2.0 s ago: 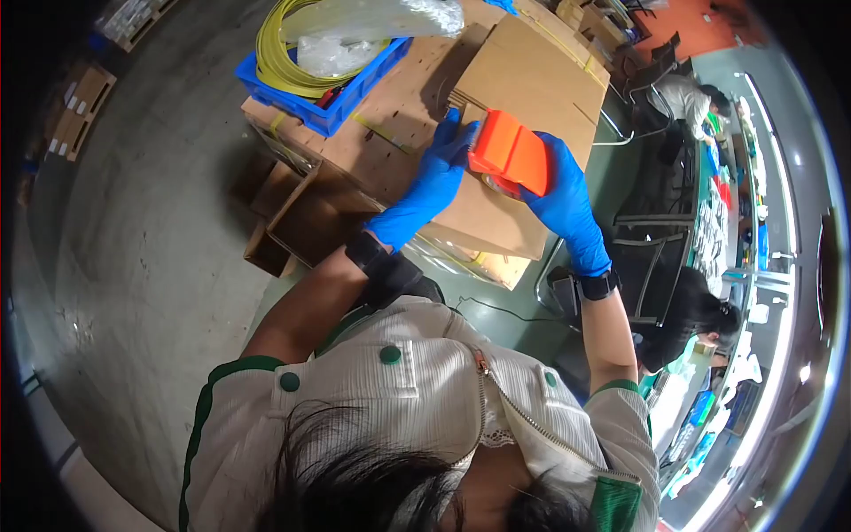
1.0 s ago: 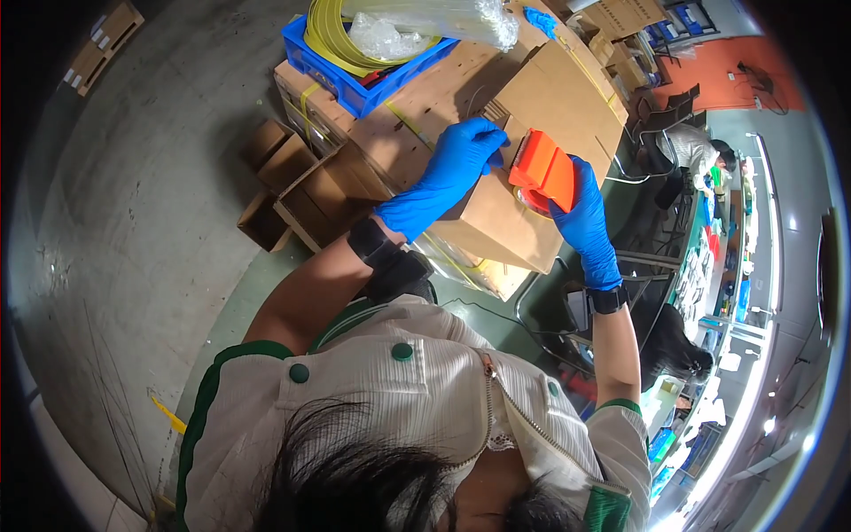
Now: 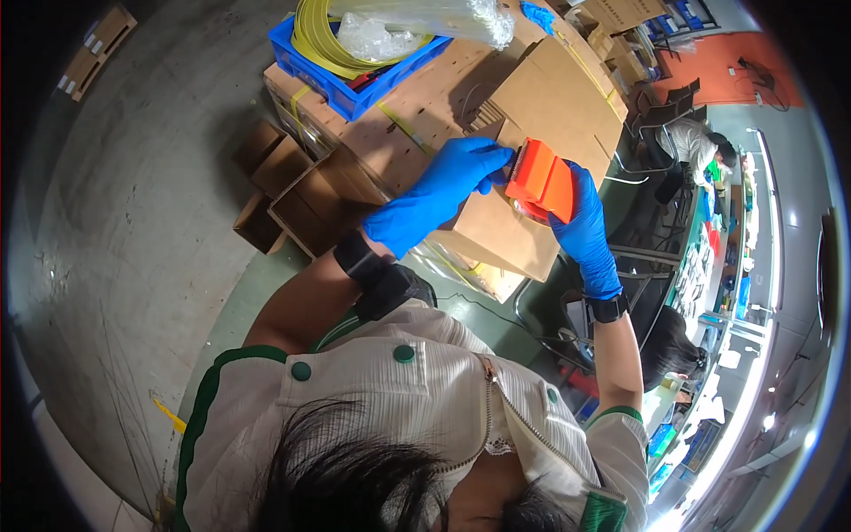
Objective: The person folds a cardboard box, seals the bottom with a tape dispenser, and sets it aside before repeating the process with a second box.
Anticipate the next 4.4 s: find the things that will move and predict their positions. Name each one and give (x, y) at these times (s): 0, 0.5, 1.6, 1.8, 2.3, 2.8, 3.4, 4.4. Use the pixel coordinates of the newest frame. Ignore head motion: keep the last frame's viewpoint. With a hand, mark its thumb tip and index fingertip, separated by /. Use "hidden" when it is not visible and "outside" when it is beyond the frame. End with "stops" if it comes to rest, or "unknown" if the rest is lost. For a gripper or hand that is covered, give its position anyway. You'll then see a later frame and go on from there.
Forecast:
orange tape dispenser: (541, 181) (537, 177) (531, 192) (532, 192) (533, 196) (528, 191) (532, 196) (587, 249)
folded cardboard box: (495, 221) (495, 221) (495, 221) (495, 221) (489, 208) (487, 206) hidden (521, 202)
left hand: (512, 147)/(512, 167) (471, 127)/(475, 140) (433, 131)/(440, 138) (443, 151)/(447, 153) (443, 186)/(432, 179) (477, 171)/(463, 130) unknown
right hand: (542, 207)/(559, 165) (550, 203)/(559, 158) (541, 215)/(544, 164) (542, 216)/(544, 163) (546, 218)/(547, 168) (542, 211)/(542, 160) (557, 217)/(543, 174) (598, 264)/(595, 235)

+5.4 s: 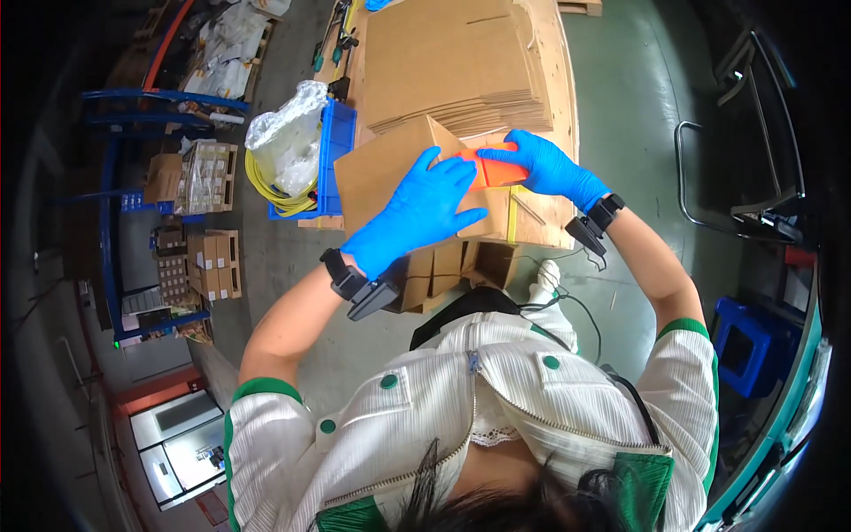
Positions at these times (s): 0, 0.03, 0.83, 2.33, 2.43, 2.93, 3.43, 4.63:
orange tape dispenser: (493, 166) (495, 167) (529, 182) (479, 265) (495, 288) (499, 326) (497, 324) (495, 278)
folded cardboard box: (403, 184) (404, 183) (421, 196) (417, 198) (417, 198) (417, 198) (417, 198) (443, 189)
left hand: (479, 212)/(473, 178) (479, 213)/(473, 179) (477, 180)/(471, 174) (433, 161)/(441, 169) (406, 124)/(414, 130) (426, 76)/(434, 82) (436, 72)/(444, 79) (451, 116)/(466, 122)
right hand: (509, 177)/(480, 152) (510, 177)/(481, 152) (532, 178)/(506, 168) (481, 304)/(492, 254) (493, 326)/(513, 280) (489, 355)/(519, 323) (479, 354)/(512, 320) (494, 288)/(508, 260)

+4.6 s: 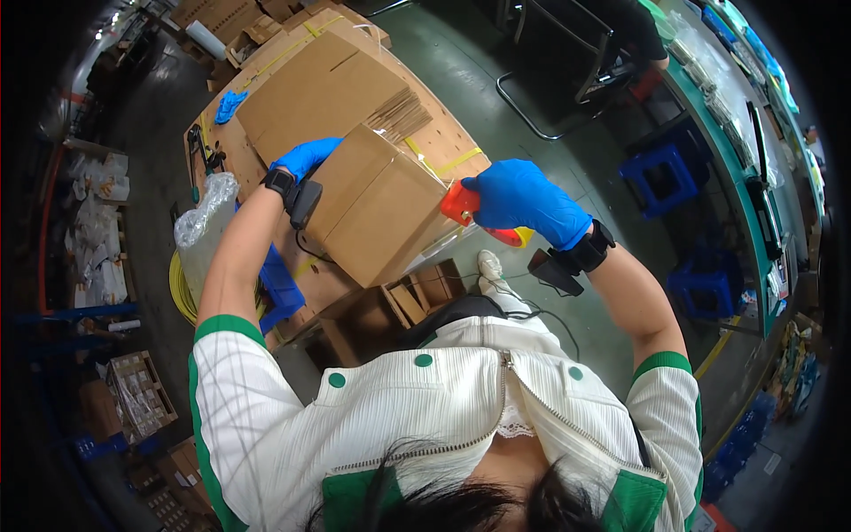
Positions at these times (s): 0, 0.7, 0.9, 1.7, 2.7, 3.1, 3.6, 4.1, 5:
orange tape dispenser: (479, 210) (525, 239) (527, 237) (517, 275) (451, 302) (519, 320) (512, 326) (503, 322) (484, 313)
folded cardboard box: (378, 203) (370, 220) stops
left hand: (348, 142)/(357, 148) (327, 271)/(317, 242) (342, 280)/(333, 263) (398, 300)/(413, 289) (392, 297)/(402, 290) (279, 243)/(292, 241) (257, 210)/(268, 214) (258, 208)/(269, 211) (296, 210)/(303, 217)
right hand: (486, 212)/(475, 192) (529, 251)/(520, 221) (544, 259)/(532, 218) (540, 295)/(516, 263) (490, 325)/(451, 301) (531, 342)/(516, 311) (530, 352)/(515, 317) (522, 350)/(504, 311) (502, 336)/(484, 301)

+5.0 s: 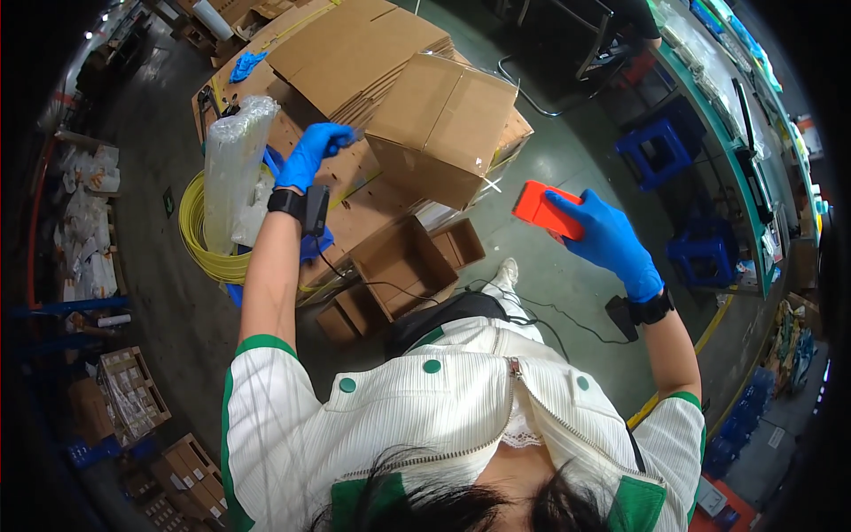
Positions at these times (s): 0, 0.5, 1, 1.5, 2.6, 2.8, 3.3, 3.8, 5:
orange tape dispenser: (549, 211) (511, 194) (498, 208) (533, 129) (504, 112) stops
left hand: (344, 126)/(350, 135) (365, 131)/(372, 135) (378, 149)/(383, 152) (315, 164)/(324, 163) (404, 84)/(402, 72) (389, 88)/(386, 76) (382, 82)/(390, 83) (379, 83)/(387, 87) (424, 82)/(407, 73)
right hand: (566, 236)/(551, 195) (518, 191)/(498, 172) (500, 202)/(494, 191) (532, 135)/(536, 115) (499, 116)/(500, 100) (483, 98)/(484, 86) (470, 75)/(465, 79) (464, 88)/(460, 85) (453, 55)/(461, 48)

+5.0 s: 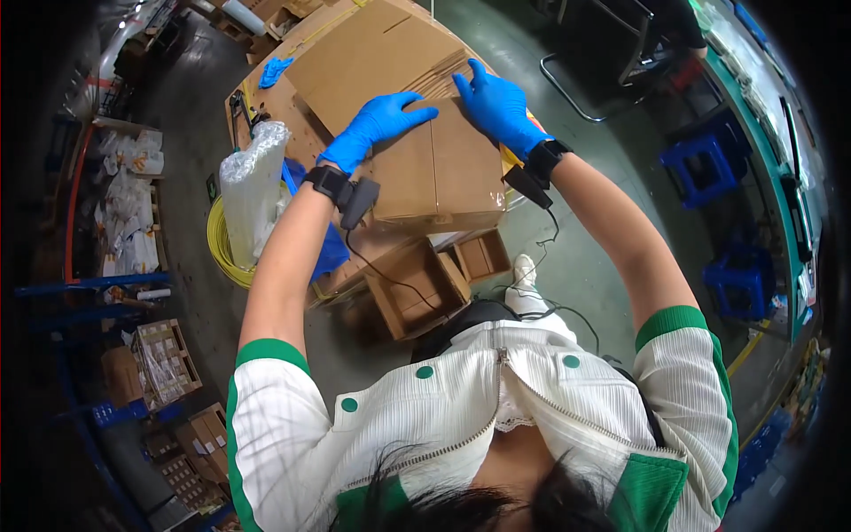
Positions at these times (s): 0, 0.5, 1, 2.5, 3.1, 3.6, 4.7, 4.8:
folded cardboard box: (436, 164) (439, 169) (426, 190) (421, 196) (424, 198) (426, 203) (421, 213) (422, 210)
left hand: (438, 109)/(425, 95) (390, 139)/(374, 146) (404, 237)/(414, 248) (364, 164)/(372, 155) (376, 160)/(380, 156) (375, 146)/(379, 155) (417, 145)/(406, 134) (404, 138)/(394, 134)
right hand: (472, 76)/(484, 66) (502, 257)/(494, 229) (491, 184)/(498, 157) (467, 146)/(467, 135) (457, 144)/(463, 139) (463, 130)/(467, 136) (424, 147)/(415, 120) (428, 132)/(428, 105)

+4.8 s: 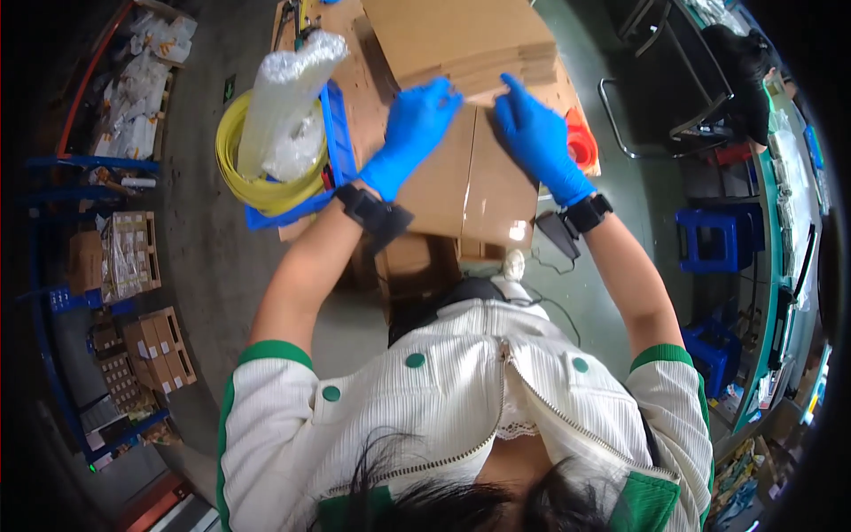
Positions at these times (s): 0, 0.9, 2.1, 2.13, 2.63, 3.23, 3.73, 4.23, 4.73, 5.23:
folded cardboard box: (465, 181) (477, 222) (544, 268) (527, 266) (479, 242) stops
flattened cardboard box: (455, 29) (455, 29) (455, 29) (455, 29) (455, 29) (455, 29) (455, 29) (452, 15) (482, 28) (474, 49)
left hand: (464, 101)/(454, 94) (408, 146)/(408, 118) (505, 335)/(507, 320) (490, 341)/(493, 328) (432, 400)/(435, 397) (432, 359)/(434, 350) (458, 293)/(460, 277) (487, 247)/(488, 236) (475, 177)/(472, 172) (381, 160)/(349, 140)
right hand: (493, 105)/(501, 79) (542, 143)/(519, 148) (566, 273)/(563, 269) (556, 270)/(554, 268) (501, 255)/(507, 248) (545, 255)/(550, 253) (583, 130)/(578, 124) (517, 37)/(524, 29) (560, 69)/(555, 62) (597, 92)/(573, 86)

